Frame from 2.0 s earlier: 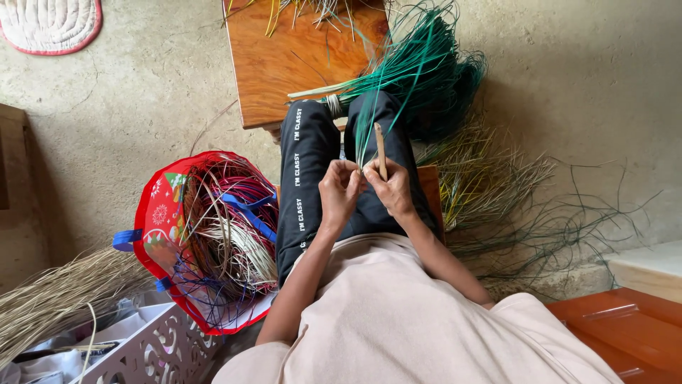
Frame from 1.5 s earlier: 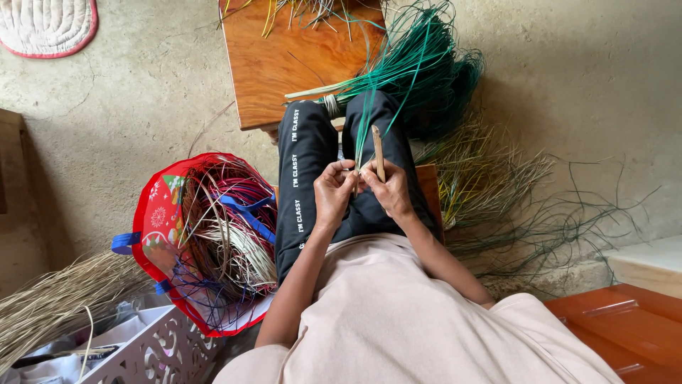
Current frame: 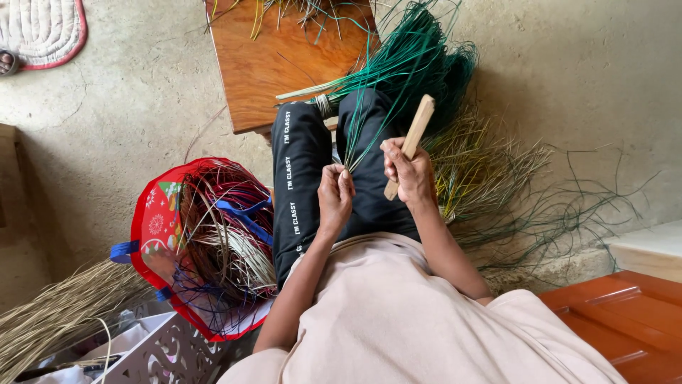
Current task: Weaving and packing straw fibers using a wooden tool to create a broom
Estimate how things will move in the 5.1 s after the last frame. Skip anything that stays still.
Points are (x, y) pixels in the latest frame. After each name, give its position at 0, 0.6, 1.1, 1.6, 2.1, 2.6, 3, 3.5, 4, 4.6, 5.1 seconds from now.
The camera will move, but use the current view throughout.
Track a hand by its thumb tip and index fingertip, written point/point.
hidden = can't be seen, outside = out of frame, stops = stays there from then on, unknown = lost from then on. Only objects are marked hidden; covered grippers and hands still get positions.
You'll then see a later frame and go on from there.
flat wooden stick tool: (410, 146) (395, 154) (427, 138) (369, 148) (325, 261) (357, 145) (375, 158) (381, 153) (369, 159) (372, 158) (377, 157)
small bunch of green straw strands: (359, 144) (357, 143) (362, 139) (376, 136) (369, 144) (369, 137) (360, 142) (367, 136) (357, 146) (371, 134) (370, 139)
left hand: (345, 171)/(347, 170) (342, 173)/(345, 172) (343, 174)/(345, 173) (350, 180)/(351, 177) (345, 175)/(348, 174) (338, 164)/(342, 162) (268, 163)/(273, 167) (258, 313)/(260, 313) (292, 189)/(295, 182) (352, 177)/(358, 183) (350, 177)/(355, 183)
right hand: (383, 144)/(383, 147) (371, 153)/(372, 154) (400, 142)/(395, 145) (353, 164)/(354, 161) (327, 247)/(304, 240) (347, 158)/(351, 162) (353, 159)/(356, 169) (360, 154)/(362, 165) (348, 160)/(351, 171) (351, 164)/(358, 174) (354, 154)/(365, 176)

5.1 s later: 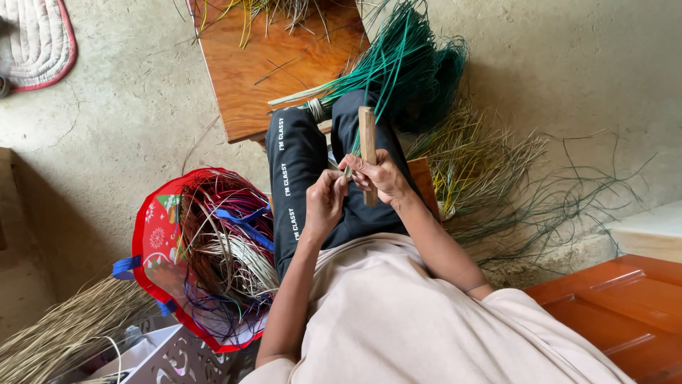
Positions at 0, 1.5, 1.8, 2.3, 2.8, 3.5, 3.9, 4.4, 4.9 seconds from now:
flat wooden stick tool: (368, 156) (380, 147) (447, 115) (402, 167) (408, 161) (538, 107) (484, 133) (446, 179) (465, 130)
small bunch of green straw strands: (359, 139) (335, 149) (330, 152) (324, 168) (344, 197) (404, 134) (346, 139) (317, 128) (347, 127)
left hand: (343, 178)/(348, 183) (349, 162)/(350, 168) (255, 196)/(264, 190) (271, 176)/(278, 183) (313, 201)/(325, 202) (369, 174)/(378, 165) (358, 164)/(365, 164) (325, 166)/(332, 155) (351, 167)/(357, 169)
right hand: (344, 154)/(357, 175) (358, 139)/(351, 150) (435, 97)/(427, 102) (373, 175)/(366, 173) (373, 173)/(374, 187) (525, 100)/(514, 101) (460, 146)/(446, 142) (452, 183)/(451, 196) (460, 153)/(454, 126)

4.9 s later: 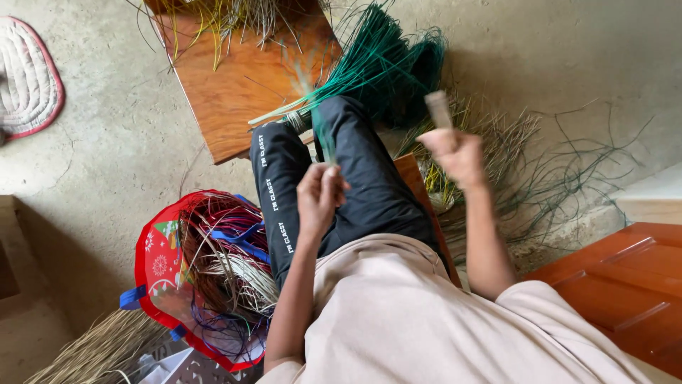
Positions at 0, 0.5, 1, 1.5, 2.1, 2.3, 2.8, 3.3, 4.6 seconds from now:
flat wooden stick tool: (441, 119) (597, 56) (373, 159) (351, 145) (439, 78) (411, 95) (342, 120) (430, 80) (426, 86)
small bunch of green straw strands: (323, 133) (325, 136) (351, 131) (334, 134) (322, 157) (328, 153) (343, 173) (321, 167) (347, 176)
left hand: (332, 173)/(339, 173) (286, 186)/(285, 183) (335, 167)/(339, 181) (346, 178)/(343, 189) (302, 202)/(306, 218) (310, 184)/(310, 195) (346, 189)/(341, 206) (233, 235)/(245, 255) (301, 234)/(309, 273)
right hand: (440, 143)/(431, 117) (580, 31)/(557, 38) (343, 159)/(344, 159) (336, 148)/(343, 169) (427, 70)/(421, 91) (394, 95)/(398, 116) (323, 121)/(337, 147) (419, 65)/(410, 86) (416, 68)/(403, 98)

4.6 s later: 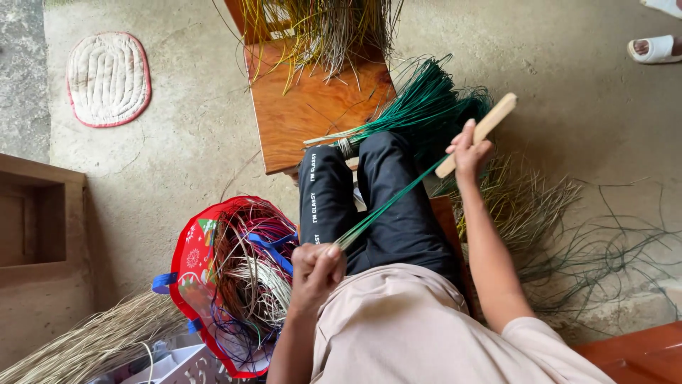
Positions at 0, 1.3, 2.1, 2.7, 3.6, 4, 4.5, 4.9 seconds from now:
flat wooden stick tool: (476, 134) (441, 143) (409, 205) (493, 147) (382, 188) (402, 163) (403, 166) (397, 169)
small bunch of green straw strands: (389, 203) (404, 207) (384, 169) (381, 204) (394, 174) (388, 207) (371, 180) (366, 177)
left hand: (342, 244)/(341, 283) (386, 241)/(383, 263) (363, 201)/(368, 217) (310, 235)/(308, 274) (365, 212)/(358, 220) (396, 234)/(376, 262) (359, 184)/(366, 167) (385, 197)/(379, 210)
right hand: (469, 117)/(452, 142) (433, 129)/(422, 156) (385, 200)/(364, 187) (489, 127)/(473, 146) (363, 194)/(371, 203) (386, 153)/(385, 185) (392, 166)/(410, 169) (383, 164)/(391, 187)

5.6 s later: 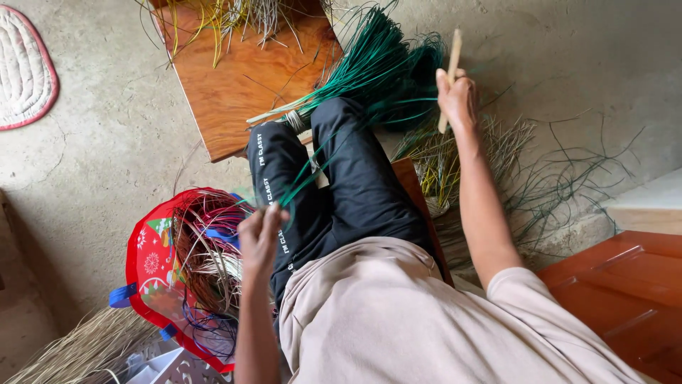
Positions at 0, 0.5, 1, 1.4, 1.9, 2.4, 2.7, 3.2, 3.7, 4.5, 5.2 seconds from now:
flat wooden stick tool: (451, 81) (346, 192) (420, 75) (374, 110) (332, 178) (416, 76) (393, 106) (350, 192) (390, 115) (343, 174) (382, 86)
small bunch of green straw strands: (302, 181) (301, 189) (352, 191) (319, 174) (308, 176) (347, 194) (313, 189) (313, 191) (353, 192) (302, 186) (327, 200)
left hand: (273, 208)/(287, 217) (311, 192)/(325, 204) (324, 240)/(328, 247) (312, 198)/(307, 213) (322, 195)/(318, 206) (318, 245)/(319, 261) (296, 208)/(310, 221) (312, 197)/(324, 212) (337, 233)/(345, 240) (317, 193)/(312, 205) (305, 246)/(304, 262)
right hand: (444, 70)/(444, 81) (322, 183)/(314, 170) (410, 58)/(405, 84) (355, 111)/(361, 102) (315, 179)/(329, 194) (402, 64)/(399, 93) (377, 102)/(386, 81) (325, 188)/(313, 166) (381, 102)/(377, 116) (325, 170)/(315, 183) (371, 77)/(367, 102)

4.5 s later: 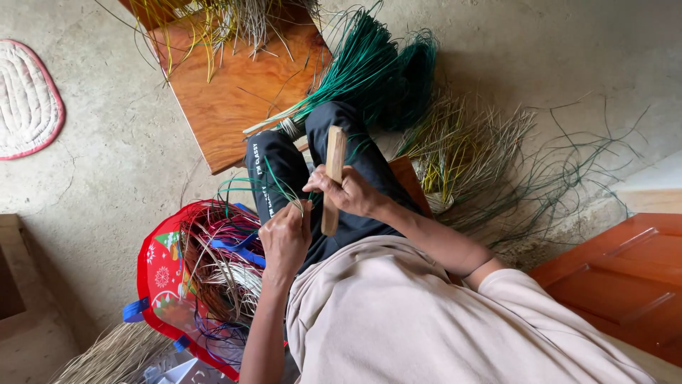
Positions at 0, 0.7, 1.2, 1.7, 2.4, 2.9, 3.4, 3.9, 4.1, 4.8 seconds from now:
flat wooden stick tool: (332, 180) (366, 89) (361, 112) (309, 157) (422, 56) (321, 218) (381, 83) (343, 199) (320, 218) (331, 170)
small bunch of green straw strands: (293, 195) (320, 207) (278, 162) (282, 149) (329, 189) (294, 193) (322, 203) (300, 211) (280, 214) (305, 199)
left hand: (307, 201)/(304, 213) (301, 255)/(301, 270) (184, 241)/(191, 225) (317, 188)/(318, 189) (269, 264)/(281, 275) (294, 221)/(304, 233) (299, 247)/(311, 255) (293, 221)/(307, 231) (301, 225)/(313, 237) (307, 214)/(313, 221)
right hand: (314, 177)/(306, 191) (354, 81)/(353, 107) (347, 103)/(354, 124) (304, 160)/(316, 172) (410, 45)/(413, 65) (296, 218)/(285, 214) (372, 78)/(382, 86) (307, 200)/(308, 197) (298, 214)/(294, 218) (320, 176)/(319, 181)

